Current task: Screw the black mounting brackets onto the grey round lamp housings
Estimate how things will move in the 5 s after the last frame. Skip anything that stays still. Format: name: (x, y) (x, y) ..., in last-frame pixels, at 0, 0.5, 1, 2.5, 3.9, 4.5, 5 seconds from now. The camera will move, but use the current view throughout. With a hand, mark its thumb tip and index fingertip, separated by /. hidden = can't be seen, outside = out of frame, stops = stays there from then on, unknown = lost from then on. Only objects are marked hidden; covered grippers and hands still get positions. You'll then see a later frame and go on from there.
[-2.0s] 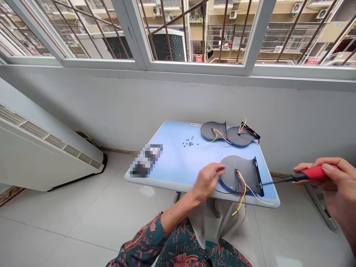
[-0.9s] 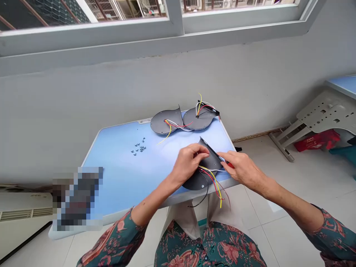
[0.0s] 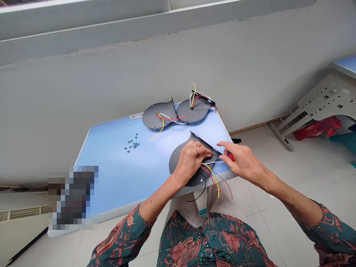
red-handled screwdriver: (231, 157) (245, 147) (237, 148) (200, 149) (204, 140) (209, 136) (210, 136)
left hand: (209, 152)/(212, 155) (208, 153)/(213, 155) (207, 153)/(212, 155) (201, 153)/(207, 156) (207, 153)/(211, 157) stops
right hand: (221, 155)/(217, 148) (269, 122)/(257, 142) (256, 128)/(247, 143) (184, 121)/(194, 137) (205, 133)/(198, 136) (205, 125)/(207, 130) (199, 130)/(210, 135)

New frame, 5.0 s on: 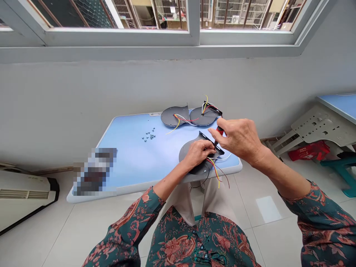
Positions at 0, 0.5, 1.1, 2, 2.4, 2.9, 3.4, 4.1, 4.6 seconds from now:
red-handled screwdriver: (219, 133) (215, 133) (227, 129) (226, 135) (222, 131) (218, 126) (216, 127) stops
small screw: hidden hidden hidden (173, 132) (201, 139) (201, 140) (201, 140) stops
left hand: (212, 150)/(213, 152) (215, 149)/(217, 150) (187, 133)/(190, 133) (171, 133)/(175, 134) (197, 139)/(201, 141) (198, 138)/(203, 140) (198, 139)/(201, 141) (196, 138)/(199, 141) (195, 137)/(199, 139)
right hand: (213, 126)/(219, 132) (213, 132)/(216, 131) (228, 122)/(234, 124) (231, 127)/(233, 130) (225, 122)/(228, 127) (222, 118)/(224, 123) (219, 120)/(221, 124) stops

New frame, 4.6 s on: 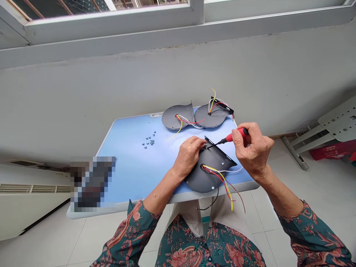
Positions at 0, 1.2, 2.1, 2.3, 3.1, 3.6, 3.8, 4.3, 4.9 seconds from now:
red-handled screwdriver: (228, 139) (231, 139) (232, 139) (232, 139) (224, 138) (219, 135) (215, 134) (208, 128) (207, 126)
right hand: (233, 130)/(237, 135) (236, 130)/(239, 136) (239, 131)/(241, 136) (239, 132)/(241, 136) (227, 129)/(231, 133) (215, 130)/(221, 133) (209, 128)/(215, 131) (198, 121)/(207, 122) (201, 116)/(213, 120)

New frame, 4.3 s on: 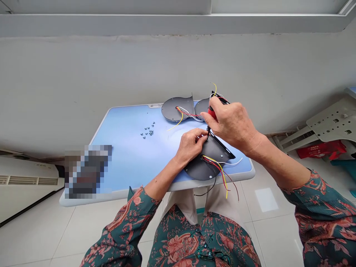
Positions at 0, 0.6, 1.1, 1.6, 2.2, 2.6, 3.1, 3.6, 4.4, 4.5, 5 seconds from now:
red-handled screwdriver: (211, 119) (210, 117) (212, 117) (209, 115) (209, 116) (223, 116) (214, 128) (206, 131) (200, 132) stops
small screw: hidden hidden hidden hidden hidden hidden (178, 127) (188, 143) stops
left hand: (204, 137)/(210, 137) (207, 136)/(209, 138) (208, 136)/(209, 138) (207, 136)/(210, 138) (209, 135)/(212, 134) (155, 120)/(156, 119) (176, 128)/(177, 128) (188, 144)/(188, 143) (188, 147)/(189, 142) (188, 147)/(189, 141) (188, 145)/(189, 146)
right hand: (202, 112)/(210, 113) (206, 107)/(215, 112) (209, 105)/(214, 110) (207, 111)/(209, 110) (200, 114)/(212, 114) (221, 111)/(229, 114) (211, 121)/(220, 124) (203, 127)/(212, 127) (197, 127)/(206, 128) stops

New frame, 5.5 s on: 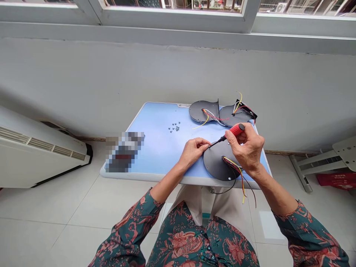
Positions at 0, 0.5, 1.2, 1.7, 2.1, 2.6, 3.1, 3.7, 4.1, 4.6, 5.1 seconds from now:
red-handled screwdriver: (227, 136) (226, 137) (223, 136) (222, 133) (217, 126) stops
left hand: (208, 146)/(212, 146) (208, 146)/(212, 146) (207, 146)/(212, 146) (207, 147)/(212, 146) (211, 144)/(212, 145) (211, 147)/(214, 147) (213, 139)/(211, 143) (213, 154)/(209, 149) (212, 153)/(209, 149) (220, 160)/(209, 150) (219, 160)/(210, 150)
right hand: (226, 131)/(234, 134) (223, 134)/(230, 136) (219, 133)/(224, 136) (218, 132)/(225, 134) (209, 125)/(218, 126) (211, 121)/(218, 124) (214, 122)/(211, 117) (214, 123)/(215, 126) (212, 122)/(209, 119) (214, 123)/(219, 126) (212, 128)/(213, 131)

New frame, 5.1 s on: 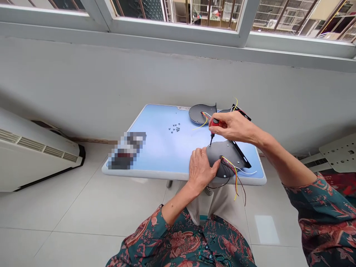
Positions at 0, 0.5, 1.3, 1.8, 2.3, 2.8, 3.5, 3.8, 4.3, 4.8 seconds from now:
red-handled screwdriver: (214, 128) (218, 130) (260, 167) (259, 183) (276, 171) (270, 161) (273, 177) (258, 122) (237, 122) (236, 121)
small screw: hidden hidden hidden hidden hidden hidden (186, 122) (217, 132) (216, 139) (216, 141)
left hand: (217, 159)/(208, 149) (217, 158)/(208, 150) (210, 162)/(209, 153) (178, 121)/(177, 122) (177, 119)/(177, 118) (181, 120)/(182, 119) (184, 124)/(187, 124) (216, 132)/(217, 133) (215, 139)/(217, 140) (214, 140)/(216, 140)
right hand: (211, 128)/(212, 131) (214, 123)/(221, 130) (243, 159)/(247, 159) (234, 168)/(245, 176) (254, 148)/(257, 159) (245, 147)/(250, 150) (253, 155)/(253, 160) (278, 92)/(262, 111) (248, 101)/(240, 115) (250, 100)/(242, 114)

